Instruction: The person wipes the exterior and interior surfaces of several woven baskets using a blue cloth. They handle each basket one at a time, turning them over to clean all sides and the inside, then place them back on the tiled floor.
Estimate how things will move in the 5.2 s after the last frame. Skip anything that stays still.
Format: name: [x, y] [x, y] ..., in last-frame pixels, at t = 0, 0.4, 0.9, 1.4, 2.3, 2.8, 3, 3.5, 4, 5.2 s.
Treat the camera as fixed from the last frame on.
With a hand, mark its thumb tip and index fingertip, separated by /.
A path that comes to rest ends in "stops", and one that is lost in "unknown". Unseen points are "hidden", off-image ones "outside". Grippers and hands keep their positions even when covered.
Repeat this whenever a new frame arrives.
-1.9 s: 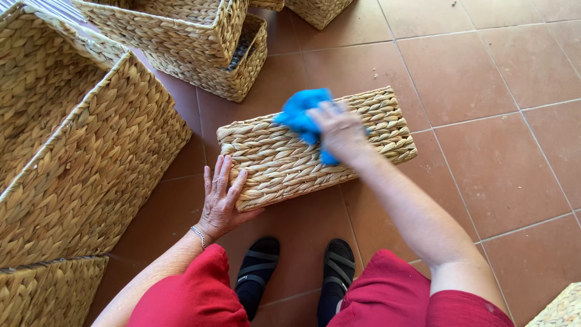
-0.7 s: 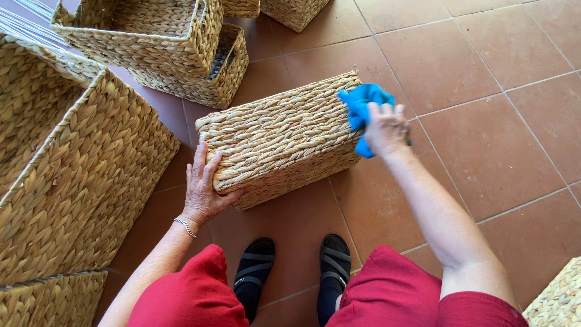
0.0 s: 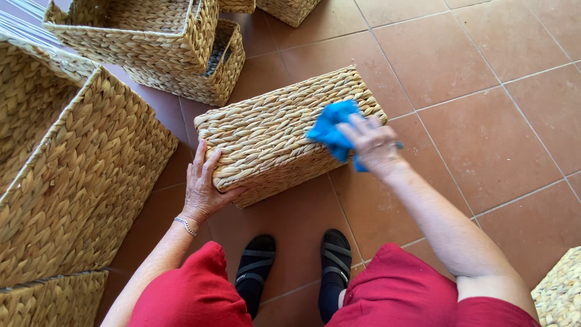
blue cloth: [336, 127] [300, 138] [268, 152] [328, 124] [361, 117] [228, 181] [280, 149] [370, 103] [365, 89] [378, 60]
narrow woven basket with cutout handles: [287, 136] [286, 136] [290, 132] [288, 135] [282, 134] [292, 127] [288, 132] [285, 130] [297, 133] [299, 92]
left hand: [242, 192]/[218, 152] [242, 192]/[209, 146] [240, 192]/[208, 148] [243, 191]/[208, 147] [243, 189]/[208, 145] [236, 183]/[202, 147] [241, 192]/[199, 150] [236, 161]/[206, 141] [240, 180]/[209, 153] [237, 143]/[230, 129]
right hand: [356, 137]/[341, 127] [315, 148]/[307, 138] [290, 159]/[274, 150] [341, 136]/[336, 127] [370, 131]/[365, 110] [245, 188]/[230, 178] [307, 158]/[286, 146] [371, 110]/[377, 97] [367, 90]/[368, 80] [377, 87]/[378, 70]

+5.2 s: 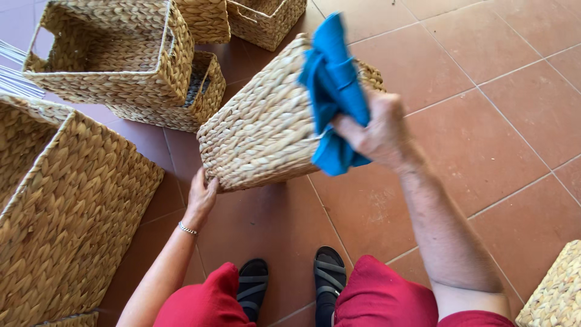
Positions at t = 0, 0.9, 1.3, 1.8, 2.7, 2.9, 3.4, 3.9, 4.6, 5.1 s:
blue cloth: [334, 91] [318, 127] [344, 117] [322, 110] [290, 143] [221, 203] [313, 144] [305, 133] [253, 145] [232, 156]
narrow woven basket with cutout handles: [271, 123] [241, 134] [249, 140] [262, 142] [267, 140] [274, 130] [267, 142] [276, 159] [283, 163] [285, 156]
left hand: [219, 175]/[211, 161] [186, 110]/[151, 68] [195, 127]/[154, 87] [197, 116]/[189, 110] [194, 115]/[199, 117] [194, 113]/[197, 116] [189, 114]/[203, 117] [208, 129]/[212, 145] [211, 141]/[215, 146] [192, 130]/[203, 149]
right hand: [336, 117]/[336, 100] [328, 137]/[325, 110] [343, 126]/[341, 115] [322, 126]/[329, 96] [307, 158]/[298, 137] [256, 216]/[236, 195] [326, 163]/[321, 133] [326, 147]/[316, 125] [282, 154]/[265, 135] [259, 175]/[243, 151]

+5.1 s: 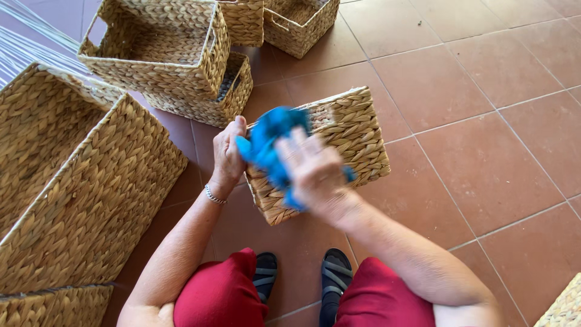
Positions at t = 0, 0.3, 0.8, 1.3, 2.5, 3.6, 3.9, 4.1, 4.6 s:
blue cloth: [274, 145] [270, 179] [318, 142] [333, 144] [389, 131] [386, 156] [385, 154] [387, 151] [306, 133]
narrow woven basket with cutout handles: [318, 153] [315, 148] [306, 134] [300, 128] [301, 125] [299, 134] [300, 130] [304, 135] [304, 128]
left hand: [238, 119]/[243, 138] [239, 116]/[241, 134] [235, 95]/[242, 115] [231, 87]/[238, 109] [233, 86]/[242, 109] [317, 188]/[317, 161] [318, 191]/[321, 151] [290, 204]/[291, 141] [291, 187]/[265, 130]
right hand: [296, 165]/[285, 142] [292, 193]/[277, 174] [331, 165]/[330, 144] [348, 162]/[343, 139] [392, 134]/[395, 121] [368, 166]/[383, 147] [369, 161]/[385, 149] [371, 160]/[389, 140] [318, 157]/[313, 132]

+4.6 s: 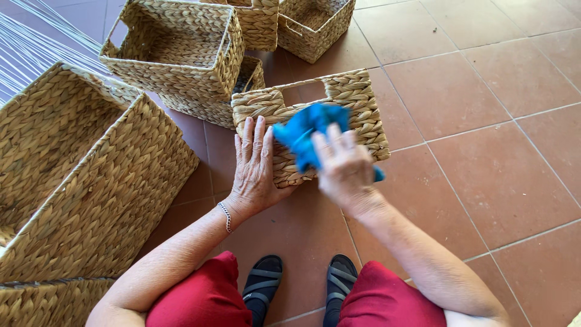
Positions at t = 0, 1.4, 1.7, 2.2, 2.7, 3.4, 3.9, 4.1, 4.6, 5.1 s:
blue cloth: [310, 133] [370, 144] [400, 143] [360, 154] [309, 132] [321, 154] [353, 153] [389, 149] [410, 168] [277, 178]
narrow woven basket with cutout handles: [309, 127] [299, 119] [299, 123] [270, 127] [229, 124] [217, 148] [242, 166] [287, 157] [319, 171] [329, 172]
left hand: [294, 186]/[269, 128] [288, 174]/[269, 117] [284, 182]/[260, 119] [239, 157]/[193, 110] [178, 141]/[161, 120] [130, 175]/[129, 159] [146, 176]/[162, 167] [192, 173]/[208, 167] [240, 177]/[256, 178] [244, 163]/[245, 158]
right hand: [322, 156]/[317, 132] [377, 161]/[379, 141] [399, 143]/[396, 137] [355, 155]/[350, 152] [314, 141]/[315, 134] [317, 152]/[318, 147] [345, 147]/[345, 147] [380, 150]/[386, 144] [404, 170]/[415, 155] [284, 194]/[276, 172]

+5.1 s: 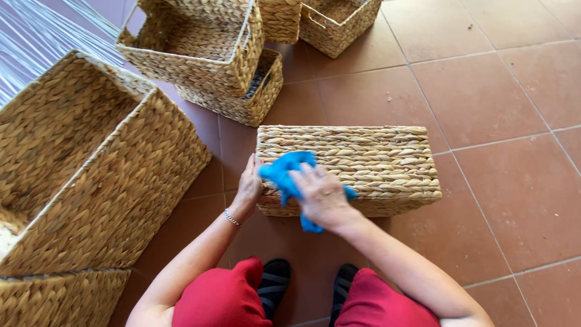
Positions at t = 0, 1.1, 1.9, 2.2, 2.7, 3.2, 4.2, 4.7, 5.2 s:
blue cloth: [292, 177] [277, 167] [279, 171] [315, 174] [315, 176] [336, 184] [335, 185] [387, 149] [280, 154]
narrow woven basket with cutout handles: [345, 171] [341, 169] [324, 163] [317, 156] [331, 162] [331, 168] [335, 168] stops
left hand: [259, 159]/[259, 153] [255, 164]/[263, 166] [249, 167]/[250, 165] [252, 157]/[248, 156] [260, 159]/[256, 151] [258, 163]/[251, 154] [256, 161]/[253, 155] [255, 159]/[249, 153] [256, 162]/[247, 154]
right hand: [299, 194]/[292, 171] [286, 187]/[277, 160] [294, 190]/[288, 181] [322, 184]/[317, 173] [326, 194]/[314, 175] [352, 192]/[332, 170] [348, 194]/[330, 170] [380, 155]/[383, 130] [298, 165]/[273, 152]

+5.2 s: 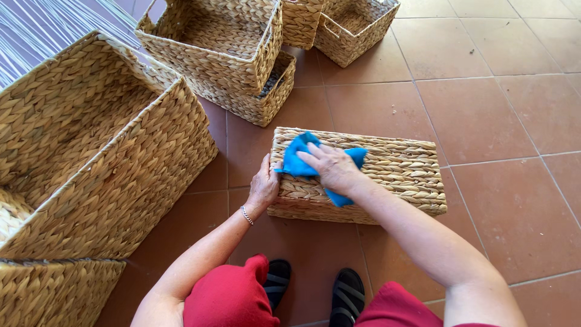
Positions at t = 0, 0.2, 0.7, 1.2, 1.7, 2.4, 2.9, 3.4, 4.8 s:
blue cloth: [305, 158] [366, 164] [379, 164] [327, 161] [379, 183] [373, 198] [291, 193] [395, 205] [385, 155]
left hand: [278, 163]/[268, 153] [280, 162]/[270, 153] [281, 164]/[272, 153] [281, 164]/[273, 154] [276, 157]/[271, 150] [278, 160]/[271, 152] [268, 155]/[272, 150] [286, 163]/[274, 159] [285, 164]/[278, 153]
right hand: [322, 171]/[300, 155] [379, 173]/[357, 152] [381, 174]/[374, 155] [343, 172]/[324, 158] [388, 189]/[383, 181] [391, 215]/[367, 193] [306, 203]/[284, 183] [411, 220]/[386, 191] [388, 166]/[381, 144]

